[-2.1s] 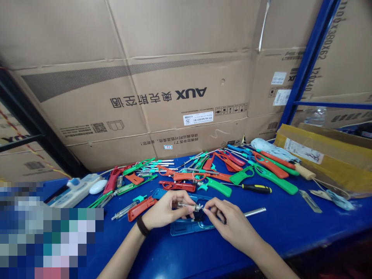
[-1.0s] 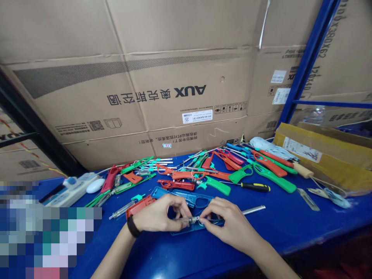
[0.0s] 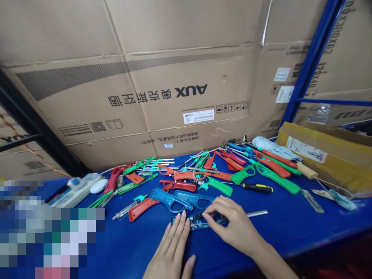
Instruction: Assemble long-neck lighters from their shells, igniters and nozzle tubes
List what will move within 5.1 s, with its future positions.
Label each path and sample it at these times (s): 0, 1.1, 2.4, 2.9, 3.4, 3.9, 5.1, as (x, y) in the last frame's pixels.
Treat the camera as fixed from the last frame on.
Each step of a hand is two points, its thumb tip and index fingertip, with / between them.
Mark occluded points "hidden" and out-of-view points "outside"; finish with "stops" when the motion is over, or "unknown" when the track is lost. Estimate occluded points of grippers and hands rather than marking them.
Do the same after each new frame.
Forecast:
igniter assembly with metal nozzle tube: (201, 222) (207, 227) (210, 225) (208, 224) (207, 227) (207, 226) (209, 223)
blue lower lighter shell: (195, 223) (187, 229) (184, 232) (182, 231) (180, 234) (179, 233) (181, 231)
left hand: (189, 252)/(192, 221) (191, 261)/(191, 230) (214, 257)/(209, 224) (213, 257)/(210, 224) (204, 250)/(205, 222) (200, 251)/(209, 226) (204, 248)/(211, 220)
right hand: (207, 214)/(207, 219) (216, 229)/(212, 223) (215, 227)/(211, 223) (213, 226)/(211, 223) (214, 231)/(210, 226) (212, 230)/(208, 228) (216, 225)/(209, 221)

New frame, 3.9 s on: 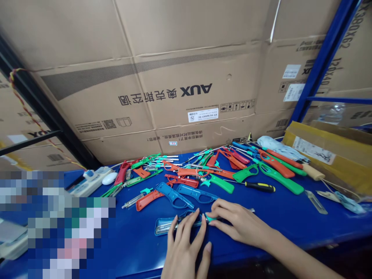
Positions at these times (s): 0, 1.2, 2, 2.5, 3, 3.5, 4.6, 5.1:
igniter assembly with metal nozzle tube: (207, 219) (209, 217) (211, 216) (209, 217) (213, 215) (215, 215) (212, 216) (206, 211)
blue lower lighter shell: (181, 223) (183, 222) (186, 222) (185, 221) (186, 222) (185, 221) (186, 222) (189, 217)
left hand: (200, 241)/(209, 219) (204, 238)/(211, 214) (200, 239)/(209, 213) (202, 235)/(208, 210) (208, 239)/(214, 214) (204, 239)/(212, 213) (202, 242)/(210, 214) (182, 220)/(188, 199)
right hand: (212, 223)/(208, 221) (216, 219)/(210, 215) (216, 216)/(211, 213) (217, 217)/(212, 214) (218, 216)/(215, 214) (224, 223)/(217, 208) (220, 214)/(211, 216) (197, 185)/(194, 186)

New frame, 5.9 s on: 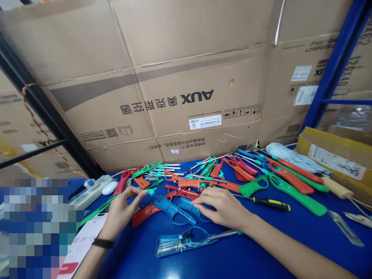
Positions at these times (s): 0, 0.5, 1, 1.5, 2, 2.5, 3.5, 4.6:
igniter assembly with metal nozzle tube: (206, 239) (206, 239) (206, 239) (206, 239) (206, 239) (206, 239) (206, 239) (201, 233)
green plastic trigger: (151, 191) (189, 228) (187, 225) (191, 217) (187, 226) (190, 234) (193, 235) (190, 236)
left hand: (149, 192)/(147, 198) (182, 221)/(184, 210) (186, 233)/(186, 213) (185, 235)/(191, 216) (181, 231)/(184, 228) (182, 239)/(187, 237) (189, 247)/(189, 241) (183, 254)/(192, 249)
right hand: (197, 207)/(193, 205) (193, 238)/(186, 225) (191, 223)/(191, 219) (191, 225)/(192, 218) (193, 224)/(187, 221) (194, 232)/(189, 231) (205, 234)/(199, 238) (204, 237)/(201, 245)

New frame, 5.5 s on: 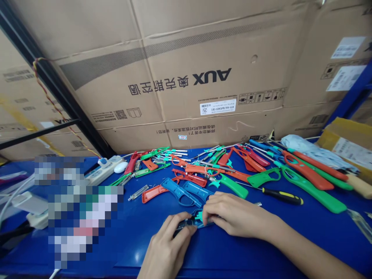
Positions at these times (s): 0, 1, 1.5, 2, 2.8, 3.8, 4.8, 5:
igniter assembly with metal nozzle tube: (203, 222) (203, 224) (203, 223) (199, 221) (207, 216) (208, 217) (204, 222) (203, 223)
left hand: (189, 230)/(196, 231) (191, 231)/(198, 231) (190, 231)/(198, 229) (190, 228)/(196, 230) (190, 232)/(197, 228) (189, 236)/(205, 218) (180, 241)/(195, 227) (179, 242)/(195, 227)
right hand: (212, 219)/(207, 228) (207, 219)/(198, 221) (207, 219)/(198, 222) (214, 223)/(200, 226) (207, 216)/(201, 218) (207, 213)/(206, 215) (209, 224)/(206, 227) (209, 222)/(207, 227)

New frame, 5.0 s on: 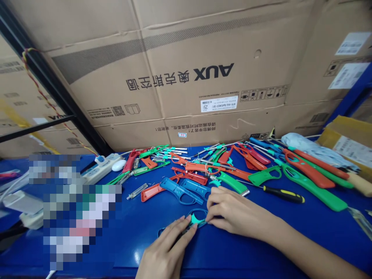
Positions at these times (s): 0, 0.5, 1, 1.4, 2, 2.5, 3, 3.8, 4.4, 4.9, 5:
igniter assembly with metal nozzle tube: (204, 222) (207, 219) (204, 223) (202, 223) (205, 223) (203, 222) (215, 222) (215, 222) (215, 222) hidden hidden
blue lower lighter shell: (189, 223) (189, 224) (188, 226) (188, 226) (188, 232) (184, 225) (192, 220) (192, 220) (201, 221) (195, 222) (194, 222)
blue upper lighter shell: (178, 191) (178, 191) (178, 191) (178, 191) (178, 191) (178, 191) (186, 190) (193, 199) (200, 214) (194, 214) (193, 215)
left hand: (180, 241)/(196, 226) (182, 242)/(197, 227) (182, 239)/(200, 224) (180, 240)/(198, 227) (186, 239)/(191, 223) (177, 233)/(180, 217) (171, 190)/(179, 184) (182, 210)/(186, 191) (195, 222)/(200, 206) (181, 224)/(188, 204) (176, 223)/(184, 204)
right hand: (210, 221)/(208, 225) (210, 221)/(209, 223) (205, 219)/(204, 225) (207, 220)/(206, 225) (204, 220)/(200, 219) (202, 217)/(203, 218) (205, 196)/(205, 199) (213, 184)/(216, 200) (214, 177)/(218, 194) (206, 223)/(201, 213) (207, 227)/(203, 215)

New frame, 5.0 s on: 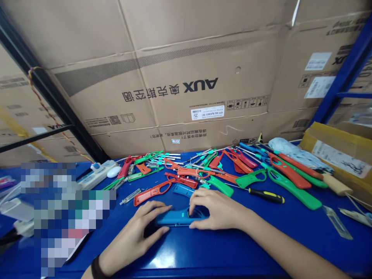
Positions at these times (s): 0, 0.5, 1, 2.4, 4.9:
igniter assembly with metal nozzle tube: hidden hidden hidden (230, 185) (200, 206)
blue lower lighter shell: (182, 224) (181, 223) (181, 224) (181, 222) (159, 238)
green plastic trigger: hidden (188, 214) (188, 215) hidden (163, 236)
blue upper lighter shell: (181, 217) (180, 217) (180, 218) (180, 218) (158, 234)
left hand: (165, 226)/(174, 207) (164, 226)/(172, 206) (167, 226)/(172, 213) (176, 229)/(172, 228) (157, 229)/(146, 251)
right hand: (193, 228)/(191, 217) (194, 227)/(195, 221) (194, 227)/(196, 222) (191, 218)/(186, 213) (237, 147)/(224, 154)

